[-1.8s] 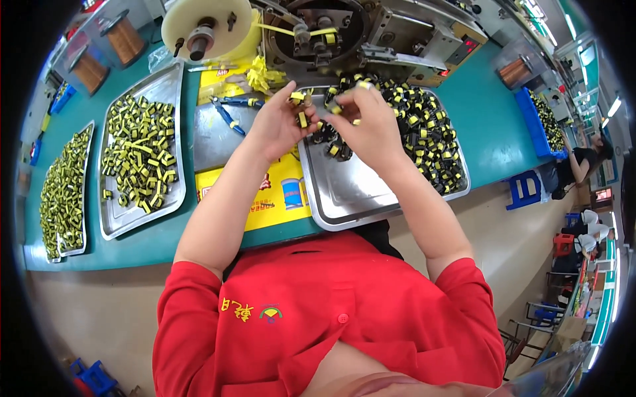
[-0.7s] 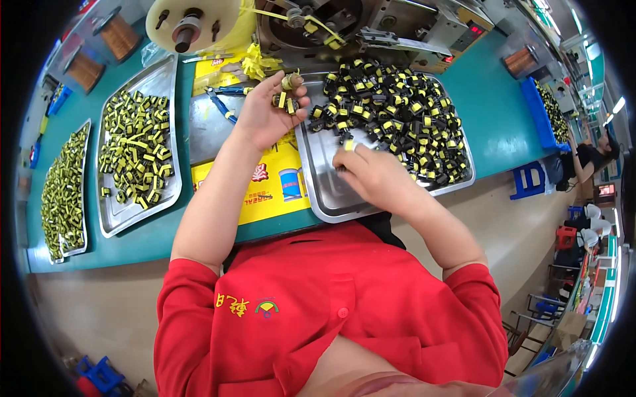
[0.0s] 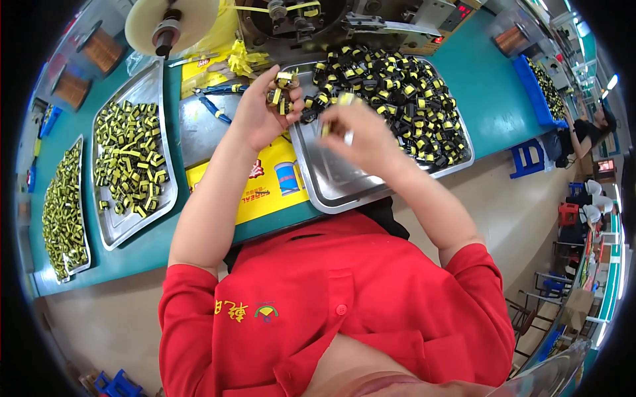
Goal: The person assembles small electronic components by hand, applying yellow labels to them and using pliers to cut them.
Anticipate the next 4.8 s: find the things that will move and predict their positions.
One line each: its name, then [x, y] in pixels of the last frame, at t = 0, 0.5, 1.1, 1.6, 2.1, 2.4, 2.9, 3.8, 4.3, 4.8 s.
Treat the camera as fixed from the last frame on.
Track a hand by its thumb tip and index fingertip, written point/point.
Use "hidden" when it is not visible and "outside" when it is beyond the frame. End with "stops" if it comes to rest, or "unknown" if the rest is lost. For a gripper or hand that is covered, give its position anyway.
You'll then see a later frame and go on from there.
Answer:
bunch of yellow-taped components: [281, 94] [285, 96] [277, 103] [312, 68] [287, 108] [295, 120] [304, 132] [311, 138] stops
small black and yellow component: [311, 10] [311, 10] [311, 10] [305, 37] hidden hidden hidden hidden hidden hidden
small black and yellow component: [328, 129] [308, 38] [312, 11] stops
small black and yellow component: hidden hidden [330, 132] [324, 162] [336, 113] [340, 110] [342, 111] [340, 117] [334, 117] [341, 120]
left hand: [279, 67]/[297, 83] [280, 73]/[299, 84] [274, 77]/[293, 77] [290, 40]/[317, 46] [283, 78]/[303, 86] [299, 96]/[318, 102] [318, 101]/[321, 120] [329, 117]/[332, 120] [343, 148]/[344, 151] [325, 114]/[325, 127]
right hand: [324, 140]/[327, 124] [299, 46]/[323, 40] [340, 146]/[330, 132] [331, 171]/[317, 157] [339, 127]/[337, 99] [342, 124]/[342, 97] [341, 126]/[344, 99] [339, 128]/[339, 101] [333, 132]/[336, 102] [335, 134]/[341, 107]

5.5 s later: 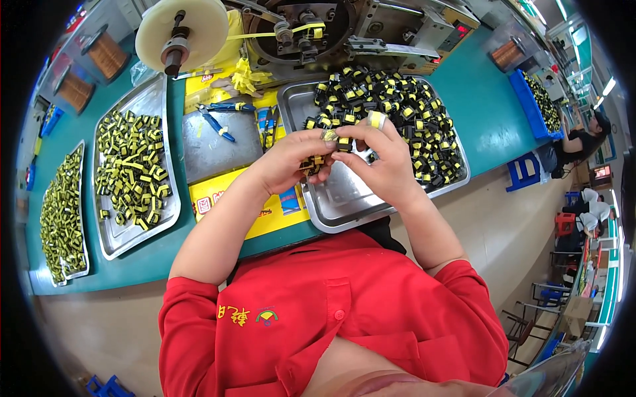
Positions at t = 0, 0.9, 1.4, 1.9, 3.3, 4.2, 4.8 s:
bunch of yellow-taped components: [313, 164] [315, 171] [316, 167] [316, 167] hidden [333, 214] [325, 210]
small black and yellow component: [344, 144] [341, 155] [350, 140] [349, 140] [300, 122] [256, 85] [254, 139]
left hand: [332, 138]/[332, 151] [332, 162]/[339, 160] [339, 144]/[340, 157] [337, 141]/[339, 155] [367, 217]/[360, 222] [369, 224]/[363, 229] [362, 214]/[357, 224]
right hand: [340, 158]/[342, 133] [344, 164]/[337, 147] [348, 148]/[341, 131] [350, 148]/[337, 132] [301, 132]/[293, 106] [256, 122]/[256, 109] [257, 142]/[255, 129]

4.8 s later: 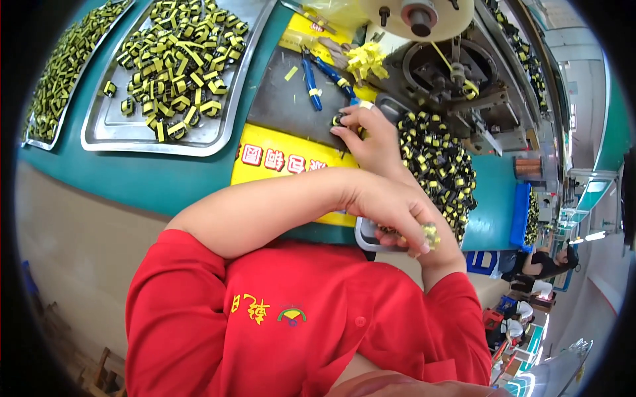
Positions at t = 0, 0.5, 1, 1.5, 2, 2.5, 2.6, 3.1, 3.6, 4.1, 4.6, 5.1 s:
bunch of yellow-taped components: [388, 232] [395, 227] [397, 177] [383, 168] [387, 165] [382, 152] [378, 151] [387, 152] [383, 149] [372, 120] [368, 126] [410, 111]
small black and yellow component: [469, 89] [469, 89] [469, 89] [469, 89] [469, 89] [469, 89] [469, 89] [469, 89] [469, 89] [469, 89] [469, 89] [448, 105]
small black and yellow component: [339, 121] [351, 122] [504, 164] [474, 165] [491, 162] [492, 157] [491, 160] [480, 169] [479, 161] [466, 113] [483, 108] [483, 108]
small black and yellow component: hidden hidden hidden hidden hidden hidden hidden hidden hidden hidden [413, 157] [403, 219]
left hand: [424, 254]/[409, 257] [429, 239]/[418, 245] [427, 159]/[423, 172] [409, 158]/[405, 166] [413, 150]/[412, 164] [405, 123]/[408, 140] [402, 125]/[401, 141] [413, 136]/[410, 135] [409, 131]/[409, 131] [382, 94]/[398, 106] [379, 101]/[393, 108] [414, 77]/[428, 101]
right hand: [338, 125]/[349, 115] [339, 129]/[345, 119] [442, 155]/[450, 148] [413, 165]/[426, 161] [445, 153]/[438, 140] [443, 148]/[442, 136] [439, 148]/[440, 137] [410, 152]/[427, 136] [420, 140]/[438, 137] [425, 96]/[440, 104] [397, 164]/[398, 149] [370, 212]/[374, 197]

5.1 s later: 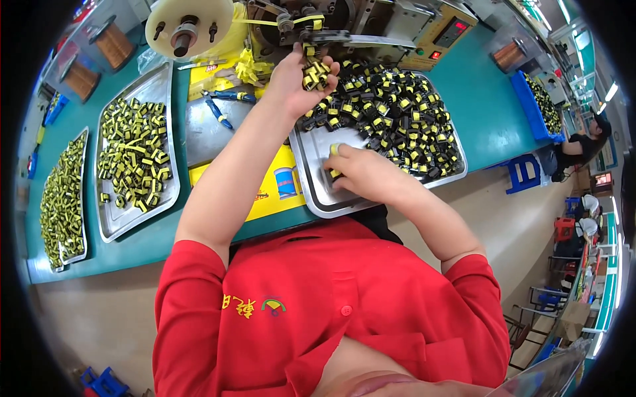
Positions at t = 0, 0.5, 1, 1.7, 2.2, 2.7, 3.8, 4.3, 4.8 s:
bunch of yellow-taped components: [315, 75] [284, 115] [291, 115] [276, 108] [315, 83] [296, 108] [288, 110] [281, 106] [309, 75]
small black and yellow component: [317, 23] [317, 23] [317, 23] [317, 23] [310, 48] hidden hidden hidden hidden
small black and yellow component: [335, 173] [316, 72] [305, 49] [314, 24] [314, 24] [314, 24] [314, 24] [314, 24] [315, 51]
small black and yellow component: hidden hidden hidden [302, 131] [329, 157] [325, 79] [305, 46] [309, 27] [309, 27]
small black and yellow component: hidden hidden hidden hidden hidden hidden hidden [333, 117] [334, 144]
left hand: [297, 48]/[323, 56] [275, 81]/[294, 90] [284, 89]/[303, 93] [270, 81]/[284, 88] [305, 53]/[328, 54] [292, 71]/[313, 84] [286, 80]/[301, 87] [277, 81]/[296, 77] [296, 48]/[321, 55]
right hand: [332, 183]/[330, 167] [313, 81]/[332, 70] [305, 56]/[326, 53] [316, 140]/[305, 123] [334, 167]/[324, 153] [332, 93]/[344, 81] [310, 56]/[329, 54] [333, 125]/[344, 108] [328, 153]/[331, 138]

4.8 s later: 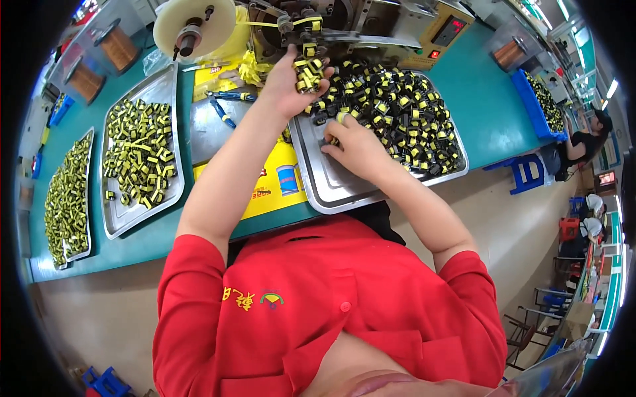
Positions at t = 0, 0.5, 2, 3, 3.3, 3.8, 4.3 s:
bunch of yellow-taped components: [308, 75] [283, 110] [280, 115] [286, 115] [290, 118] [290, 119] [282, 117]
small black and yellow component: [333, 142] [322, 90] [313, 26] stops
small black and yellow component: hidden hidden [312, 140] [326, 77] [319, 62] [313, 52] [310, 54]
left hand: [294, 49]/[319, 56] [278, 85]/[295, 85] [274, 84]/[291, 85] [279, 85]/[299, 88] [286, 91]/[301, 91] [288, 92]/[303, 92] [279, 90]/[294, 91]
right hand: [328, 152]/[331, 137] [325, 105]/[329, 87] [319, 147]/[315, 134] [320, 86]/[333, 76] [311, 65]/[331, 61] [309, 63]/[328, 54] [333, 158]/[330, 143]

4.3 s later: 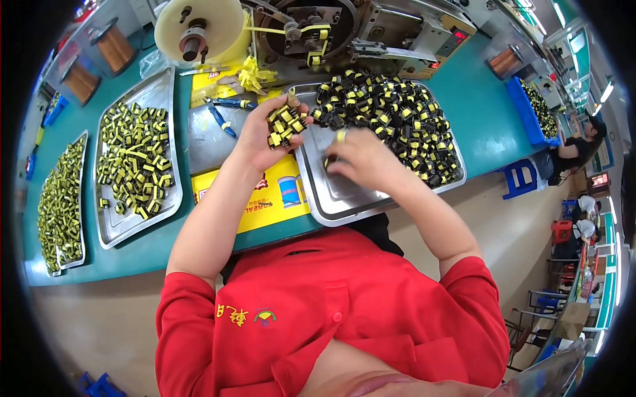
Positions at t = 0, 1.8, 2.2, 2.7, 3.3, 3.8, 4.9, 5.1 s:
bunch of yellow-taped components: [285, 125] [284, 121] [282, 122] [289, 131] [318, 83] [282, 121] stops
small black and yellow component: [323, 34] [323, 34] [323, 34] [323, 34] [315, 57] hidden hidden hidden
small black and yellow component: [331, 162] [323, 34] stops
small black and yellow component: hidden hidden [335, 147] [320, 184] [324, 171] [322, 89] [326, 61] [322, 61]
left hand: [282, 97]/[297, 99] [271, 89]/[293, 92] [267, 87]/[290, 100] [277, 92]/[299, 107] [303, 52]/[324, 60] [272, 92]/[288, 100] [278, 93]/[298, 103] [277, 93]/[296, 103]
right hand: [335, 167]/[333, 152] [333, 111]/[347, 89] [335, 153]/[335, 136] [320, 196]/[314, 177] [326, 183]/[321, 166] [315, 99]/[332, 87] [319, 64]/[336, 61] [314, 66]/[334, 63]

